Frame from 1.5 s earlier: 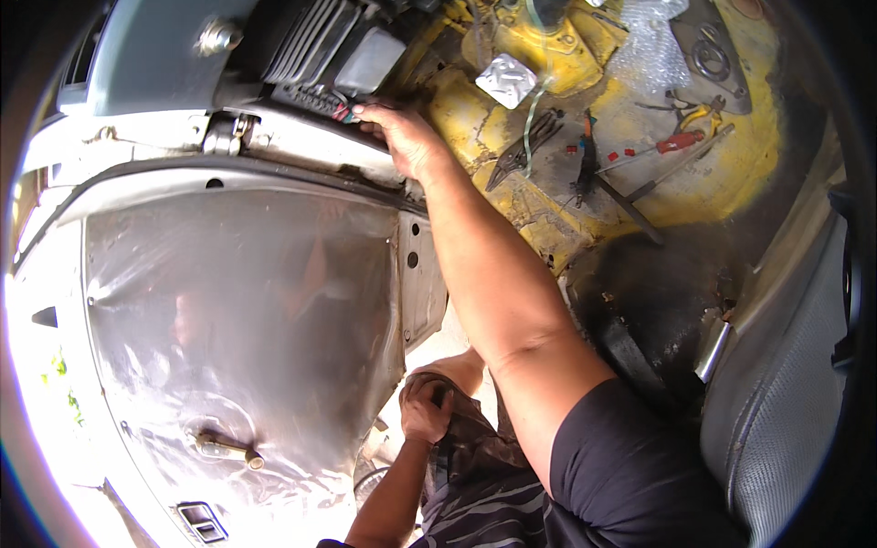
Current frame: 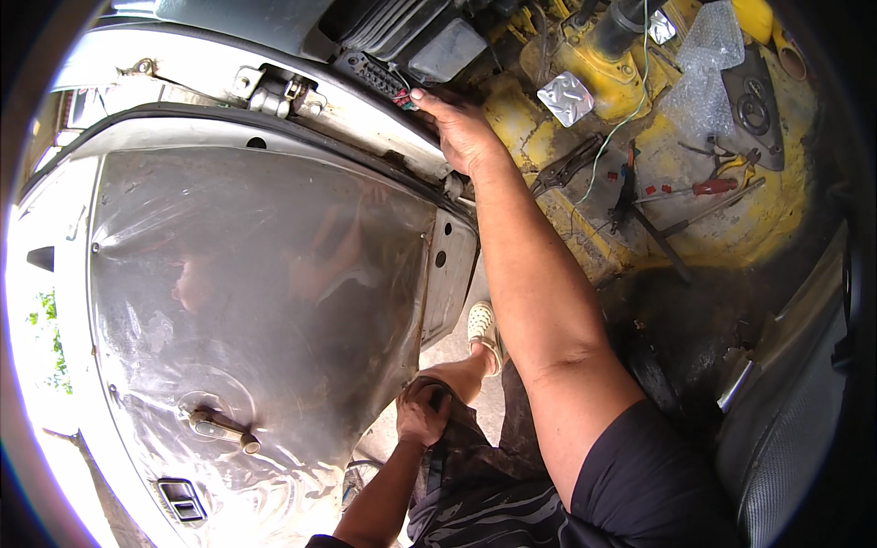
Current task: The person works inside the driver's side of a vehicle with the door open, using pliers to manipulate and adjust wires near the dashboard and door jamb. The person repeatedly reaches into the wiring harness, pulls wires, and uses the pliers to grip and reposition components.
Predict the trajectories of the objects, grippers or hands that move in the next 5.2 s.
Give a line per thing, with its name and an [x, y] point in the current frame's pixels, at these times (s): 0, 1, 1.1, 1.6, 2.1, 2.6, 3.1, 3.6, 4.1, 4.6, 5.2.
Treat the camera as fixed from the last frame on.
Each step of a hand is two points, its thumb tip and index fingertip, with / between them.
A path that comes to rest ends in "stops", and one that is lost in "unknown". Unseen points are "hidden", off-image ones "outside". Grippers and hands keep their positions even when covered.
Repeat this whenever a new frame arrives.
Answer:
black circuit test light with orange tip: [625, 196] [625, 196] [625, 196] [625, 196] [625, 196] [625, 196] [625, 196] [625, 196] [625, 194] [535, 199] [356, 200]
right hand: [412, 93]/[408, 88] [412, 95]/[406, 90] [412, 96]/[406, 91] [412, 93]/[407, 89] [410, 92]/[405, 92] [410, 92]/[406, 97] [410, 92]/[406, 100] [487, 147]/[510, 147] [622, 186]/[639, 162] [538, 174]/[545, 170] [413, 142]/[402, 142]

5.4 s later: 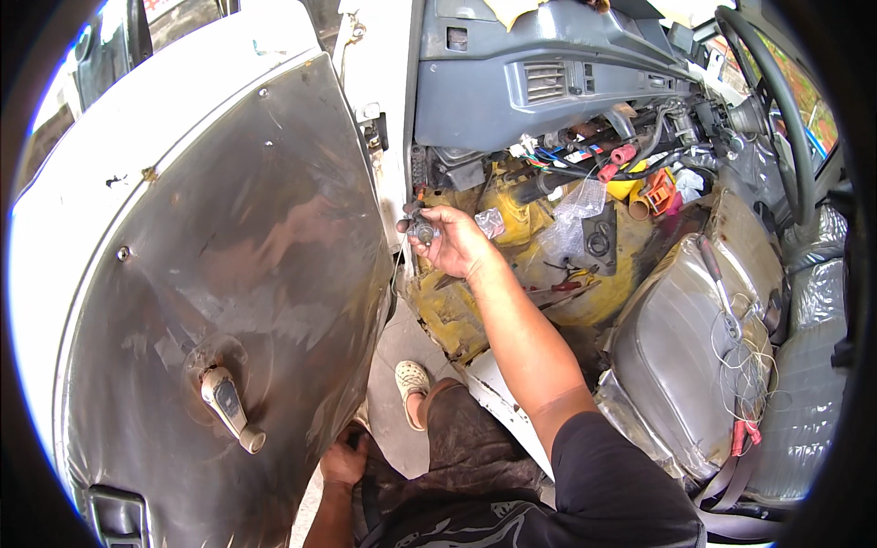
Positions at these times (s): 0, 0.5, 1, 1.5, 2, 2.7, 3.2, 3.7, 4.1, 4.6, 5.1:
black circuit test light with orange tip: [421, 227] [404, 231] [404, 227] [414, 234] [414, 227] [409, 245] [399, 320] [372, 433] [393, 433] [427, 309] [436, 218]
small red blade fuse: hidden hidden hidden hidden hidden hidden hidden [445, 195] [456, 180] stops
left hand: [367, 437]/[357, 431] [368, 436]/[360, 429] [368, 436]/[360, 429] [383, 436]/[374, 422] [423, 247]/[414, 219] [415, 265]/[412, 238] [408, 342]/[402, 318] [378, 447]/[372, 432] [397, 446]/[391, 428] [421, 324]/[411, 299] [414, 251]/[417, 222]
right hand: [425, 210]/[409, 211] [410, 215]/[399, 214] [410, 210]/[401, 213] [416, 216]/[406, 217] [427, 201]/[431, 194] [420, 196]/[429, 192] [426, 197]/[434, 193] [447, 199]/[452, 193] [462, 189]/[465, 183] [457, 187]/[455, 184] [459, 183]/[457, 179]

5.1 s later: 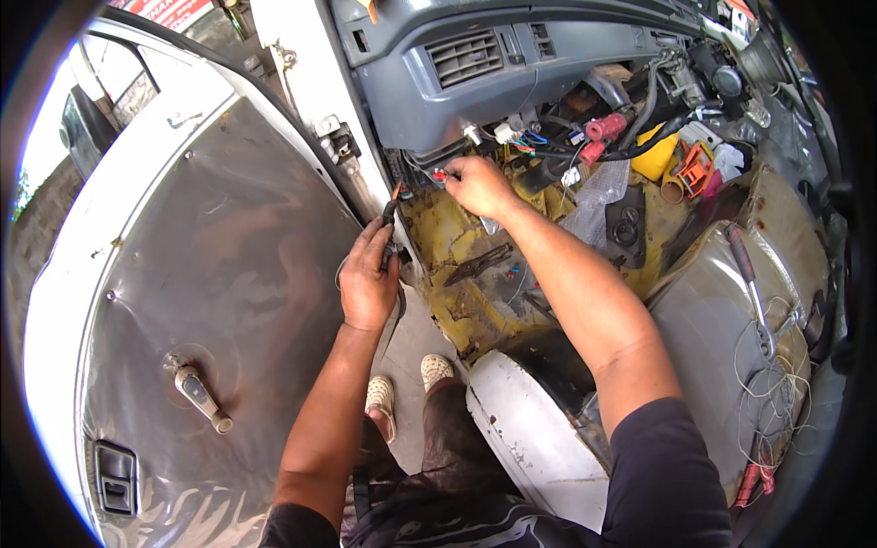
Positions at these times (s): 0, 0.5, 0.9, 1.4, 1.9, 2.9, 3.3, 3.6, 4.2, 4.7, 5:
black circuit test light with orange tip: [388, 226] [394, 223] [395, 219] [396, 215] [399, 222] [405, 219] [417, 223] [416, 224] [405, 267] [375, 386] [365, 414]
left hand: [391, 255]/[389, 227] [396, 256]/[399, 225] [398, 255]/[401, 224] [400, 247]/[407, 219] [404, 259]/[408, 230] [407, 258]/[411, 229] [417, 266]/[419, 233] [416, 266]/[417, 235] [406, 297]/[403, 274] [379, 404]/[375, 386] [372, 427]/[365, 411]
right hand: [444, 179]/[445, 174] [441, 180]/[441, 174] [442, 178]/[441, 171] [443, 179]/[441, 172] [439, 177]/[439, 171] [440, 175]/[439, 171] [442, 181]/[434, 172] [436, 175]/[430, 167] [446, 169]/[439, 163] [440, 169]/[434, 170] [435, 189]/[433, 189]

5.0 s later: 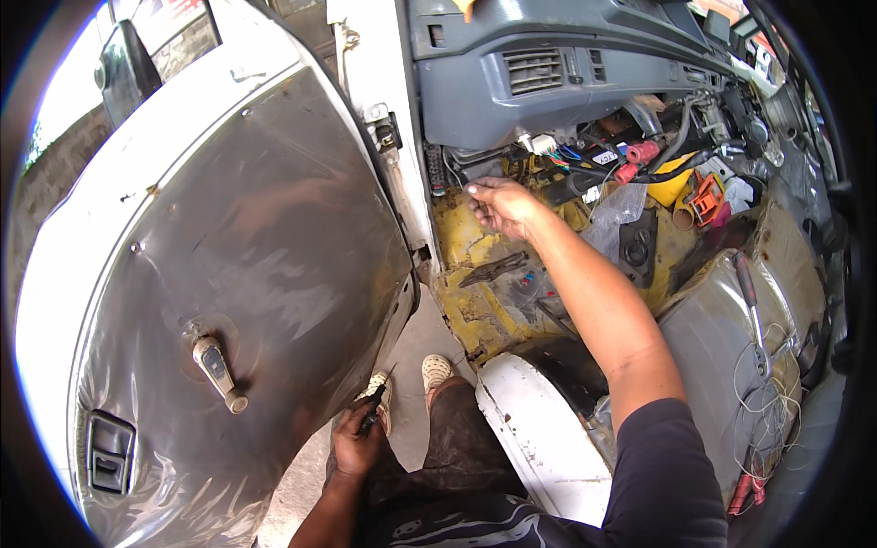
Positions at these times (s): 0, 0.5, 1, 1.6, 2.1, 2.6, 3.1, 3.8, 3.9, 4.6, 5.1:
black circuit test light with orange tip: [373, 406] [366, 422] [360, 419] [410, 429] [438, 346] [442, 253] [454, 226] [456, 223] [456, 222] [452, 218] [449, 217]
small red blade fuse: [470, 190] [509, 242] hidden hidden hidden hidden hidden hidden hidden hidden hidden
left hand: [378, 419]/[374, 403] [373, 427]/[369, 411] [365, 427]/[361, 411] [406, 447]/[402, 428] [398, 469]/[391, 435] [390, 422]/[380, 406] stops
right hand: [467, 190]/[465, 190] [522, 223]/[502, 214] [551, 302]/[548, 289] [425, 417]/[425, 390] [428, 331]/[456, 294] [440, 223]/[435, 215] [453, 202]/[441, 205] [456, 195]/[444, 196] [454, 194]/[443, 195] [449, 188]/[441, 197] [446, 189]/[437, 195]

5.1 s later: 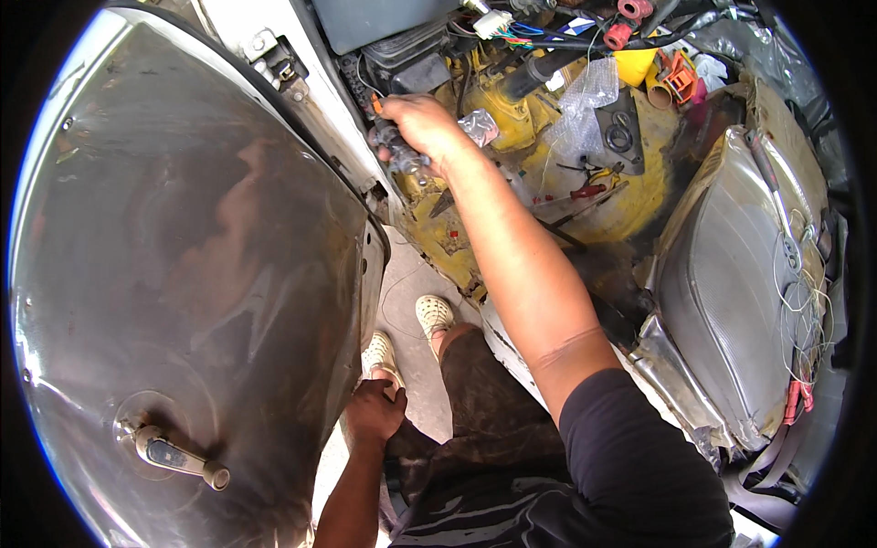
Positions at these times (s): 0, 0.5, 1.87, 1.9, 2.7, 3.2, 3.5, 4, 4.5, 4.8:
black circuit test light with orange tip: [393, 141] [392, 142] [395, 145] [395, 145] [402, 144] [402, 148] [404, 148] [386, 155] [445, 160] [418, 161]
right hand: [380, 108]/[371, 119] [378, 112]/[368, 124] [381, 114]/[374, 128] [381, 114]/[374, 128] [388, 114]/[383, 127] [386, 118]/[382, 132] [388, 120]/[384, 134] [373, 127]/[370, 141] [411, 133]/[408, 146] [392, 133]/[387, 146]

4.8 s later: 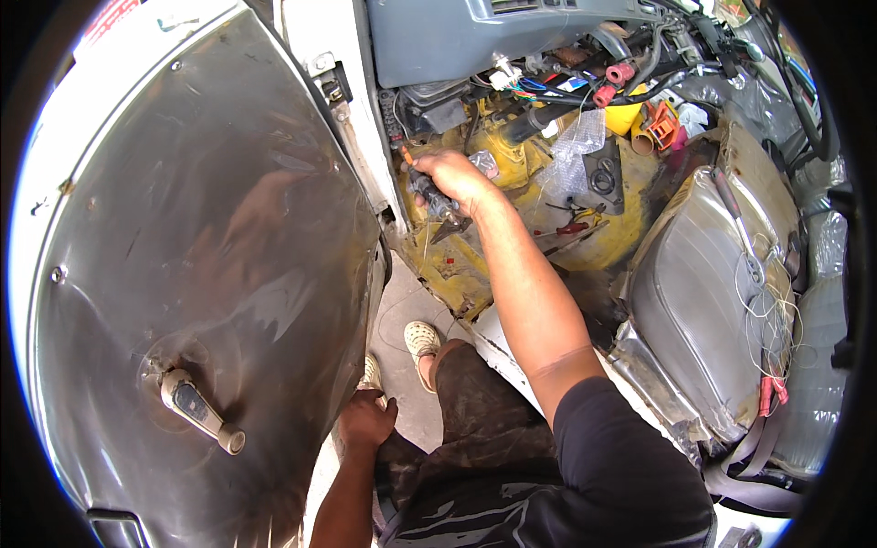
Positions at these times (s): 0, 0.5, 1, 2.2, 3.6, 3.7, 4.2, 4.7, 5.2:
black circuit test light with orange tip: [426, 190] [415, 178] [416, 173] [415, 172] [402, 188] stops
left hand: [394, 402]/[379, 395] [392, 400]/[379, 396] [394, 400]/[378, 399] [394, 401]/[380, 397] [386, 406]/[374, 400] [386, 405]/[374, 399] [402, 391]/[388, 386] [423, 382]/[415, 373] [434, 321]/[428, 305]
right hand: [413, 161]/[406, 172] [403, 151]/[395, 162] [404, 147]/[395, 157] [402, 144]/[394, 154] [695, 82]/[676, 77] [705, 77]/[688, 67] [695, 63]/[685, 50] [683, 45]/[675, 41] [684, 48]/[678, 37]

